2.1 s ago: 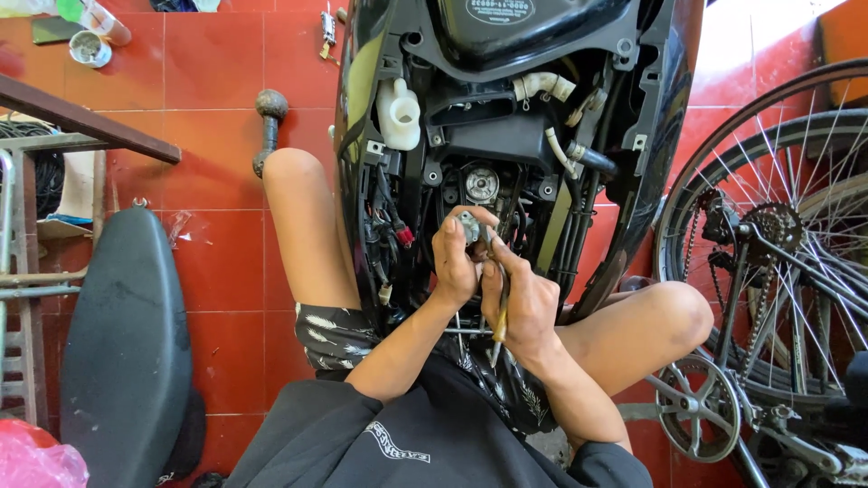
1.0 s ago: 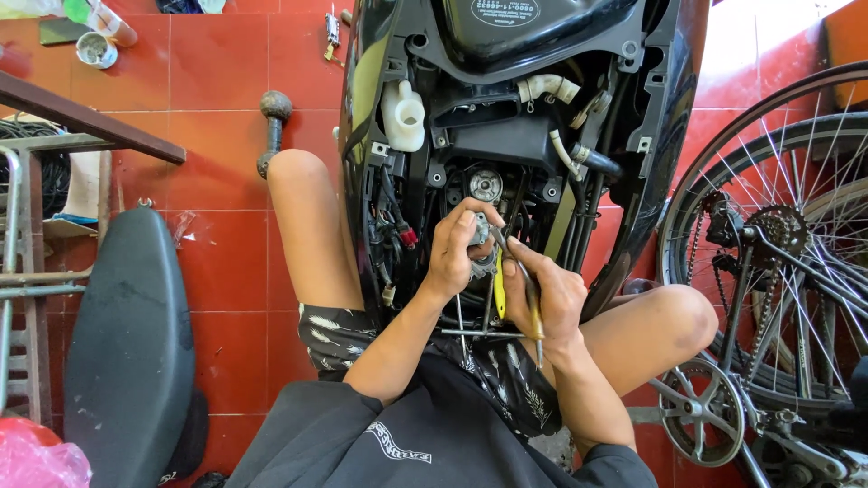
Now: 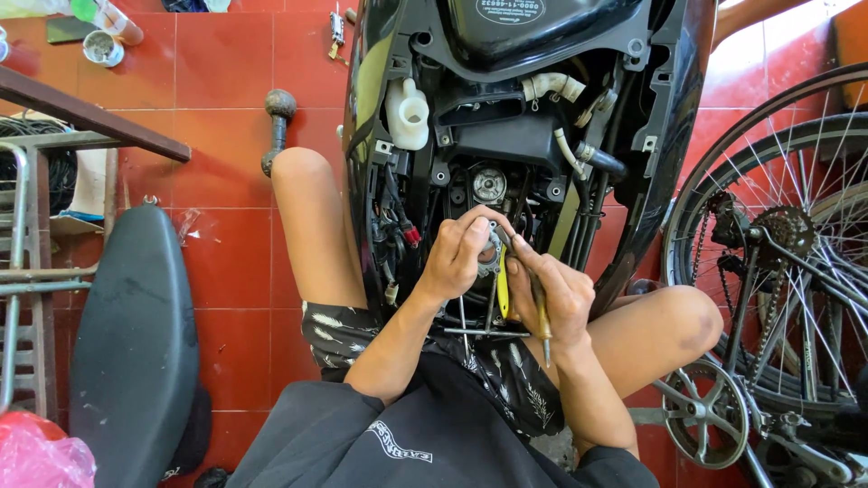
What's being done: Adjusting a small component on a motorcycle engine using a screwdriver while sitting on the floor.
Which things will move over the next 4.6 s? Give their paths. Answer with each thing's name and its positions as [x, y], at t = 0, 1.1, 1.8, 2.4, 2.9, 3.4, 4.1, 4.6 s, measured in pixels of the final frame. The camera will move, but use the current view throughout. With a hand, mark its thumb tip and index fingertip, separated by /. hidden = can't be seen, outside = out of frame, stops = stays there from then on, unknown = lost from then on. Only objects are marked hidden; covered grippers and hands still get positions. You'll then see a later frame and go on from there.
screwdriver with worn yellow handle: [537, 296] [551, 289] [548, 293] [532, 295] [529, 291] [536, 295] [554, 285] [554, 283]
left hand: [486, 217]/[512, 234] [493, 224]/[495, 240] [479, 211]/[477, 243] [476, 204]/[484, 239] [483, 219]/[496, 245] [455, 209]/[480, 242] [453, 209]/[478, 251] [467, 212]/[480, 254]

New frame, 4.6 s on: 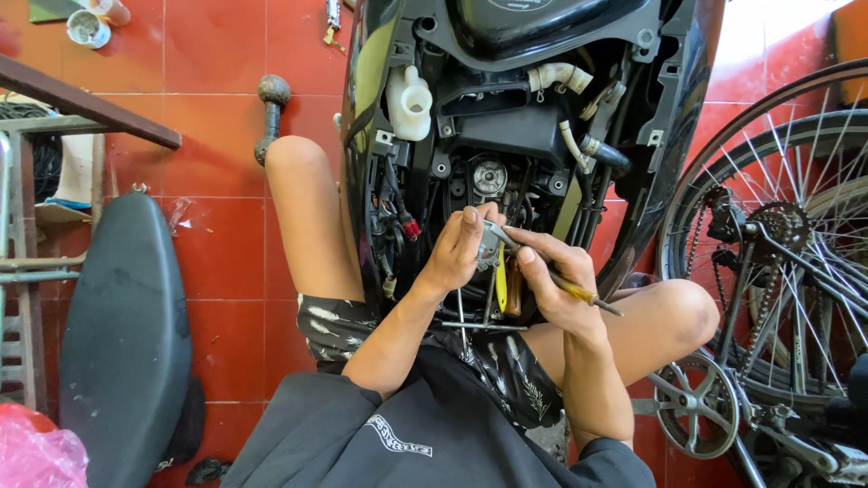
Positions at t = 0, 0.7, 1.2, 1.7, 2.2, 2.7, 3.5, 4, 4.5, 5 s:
screwdriver with worn yellow handle: [556, 278] [557, 280] [557, 281] [551, 284] [533, 295] [536, 288] [546, 280] [531, 289] stops
left hand: [468, 206]/[481, 248] [463, 195]/[483, 239] [454, 192]/[477, 238] [452, 196]/[475, 242] [453, 198]/[482, 233] [451, 197]/[478, 240] [451, 212]/[483, 249] [447, 183]/[476, 226] [459, 190]/[489, 217] [480, 200]/[536, 228]
right hand: [523, 249]/[504, 234] [526, 254]/[504, 232] [525, 255]/[502, 233] [518, 266]/[496, 244] [508, 262]/[496, 238] [514, 261]/[500, 235] [518, 250]/[504, 221] [497, 262]/[490, 237] [511, 253]/[506, 228] [509, 258]/[502, 235]

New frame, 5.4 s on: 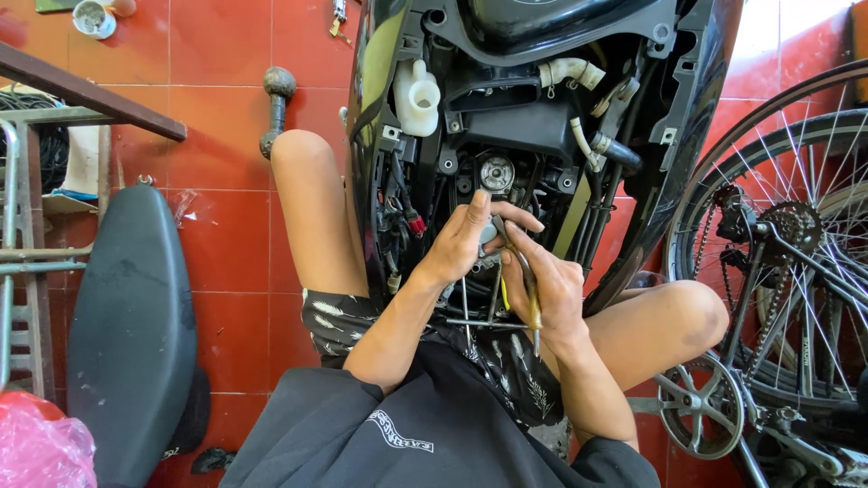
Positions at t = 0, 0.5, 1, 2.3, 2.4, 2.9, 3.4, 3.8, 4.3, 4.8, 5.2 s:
screwdriver with worn yellow handle: [529, 285] [564, 294] [538, 272] [525, 283] [527, 269] [565, 280] [544, 294] [547, 294] [544, 285] [543, 285] [551, 281]
left hand: [483, 193]/[539, 221] [492, 202]/[543, 239] [473, 185]/[540, 207] [476, 199]/[496, 243] [485, 206]/[506, 256] [485, 203]/[522, 242] [473, 197]/[498, 249] [476, 202]/[502, 246] [472, 197]/[498, 247] stops
right hand: [511, 253]/[507, 226] [538, 270]/[523, 251] [513, 247]/[510, 218] [518, 249]/[510, 237] [533, 233]/[528, 214] [541, 248]/[532, 233] [520, 254]/[511, 244] [523, 254]/[512, 239] [527, 252]/[515, 237] [521, 253]/[511, 242] [532, 249]/[522, 234]

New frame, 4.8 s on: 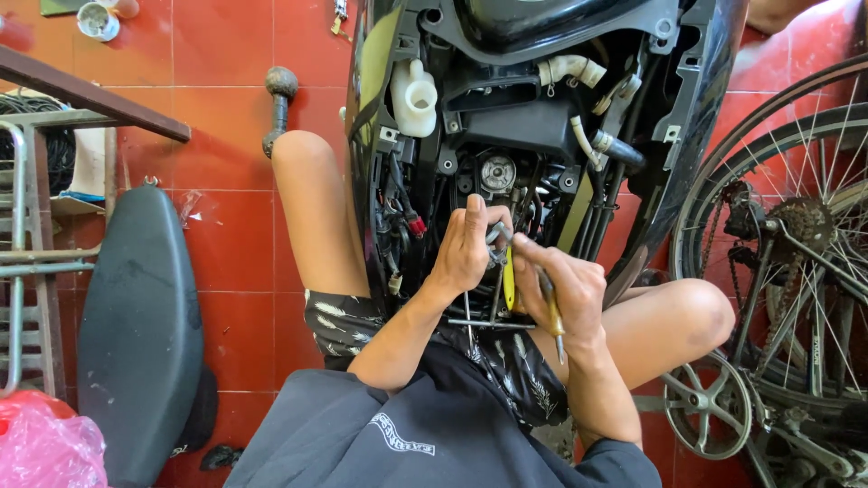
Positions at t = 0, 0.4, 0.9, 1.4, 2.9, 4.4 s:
small gray metal engine part: [495, 240] [493, 236] [493, 238] [491, 238] [498, 241] [484, 219]
left hand: [472, 199]/[499, 246] [468, 195]/[497, 251] [469, 198]/[498, 247] [468, 194]/[494, 246] [478, 190]/[506, 252] [479, 216]/[500, 211]

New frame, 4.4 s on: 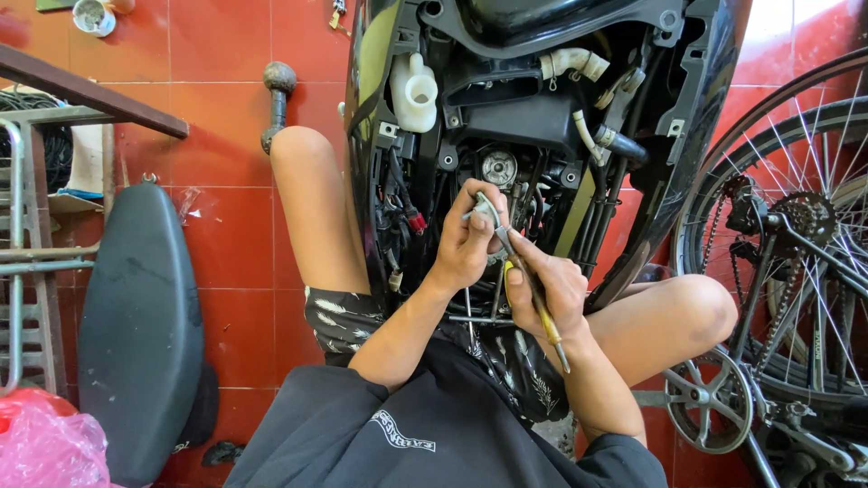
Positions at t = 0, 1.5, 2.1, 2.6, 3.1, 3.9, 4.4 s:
small gray metal engine part: [486, 217] [491, 220] [489, 220] [489, 221] [492, 224] [492, 243] [498, 249]
screwdriver with worn yellow handle: [534, 296] [532, 297] [531, 301] [531, 302] [532, 302] [538, 310] [549, 308]
left hand: [480, 214]/[502, 209] [492, 226]/[514, 195] [479, 222]/[513, 198] [473, 220]/[509, 205] [478, 227]/[516, 204] [491, 261]/[530, 218] [509, 265]/[534, 221]

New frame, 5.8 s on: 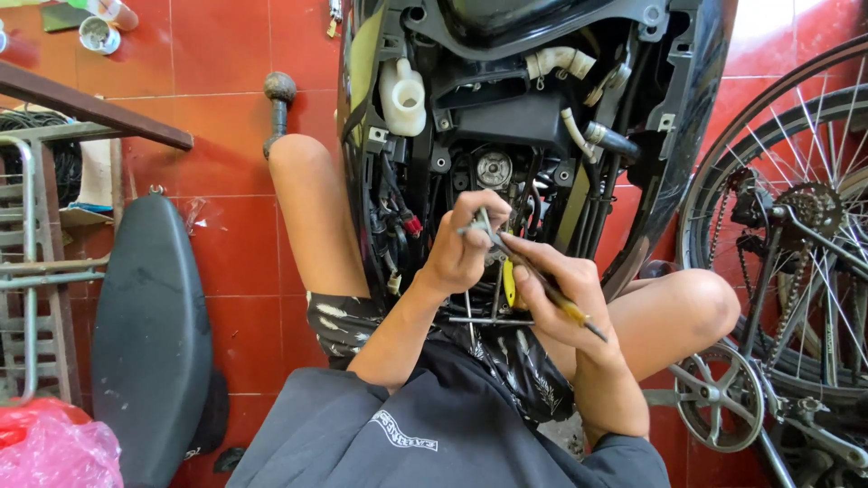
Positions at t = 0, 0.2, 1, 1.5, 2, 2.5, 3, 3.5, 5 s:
small gray metal engine part: [483, 228] [478, 226] [487, 228] [495, 226] [493, 222] [498, 220] [504, 218] [496, 222] [488, 196]
screwdriver with worn yellow handle: [549, 289] [549, 294] [540, 284] [540, 285] [552, 276] [541, 267] [538, 278] [561, 263] [574, 234]
left hand: [478, 239]/[510, 203] [460, 218]/[504, 205] [476, 192]/[518, 227] [484, 192]/[530, 234] [482, 187]/[531, 220] [490, 189]/[530, 218] [489, 196]/[532, 219] [489, 190]/[524, 228] [476, 162]/[527, 144]
right hand: [520, 271]/[501, 246] [523, 267]/[512, 235] [518, 257]/[512, 243] [510, 253]/[510, 237] [513, 251]/[513, 245] [524, 243]/[517, 236] [518, 253]/[510, 240] [528, 244]/[521, 237] [555, 210]/[551, 203]

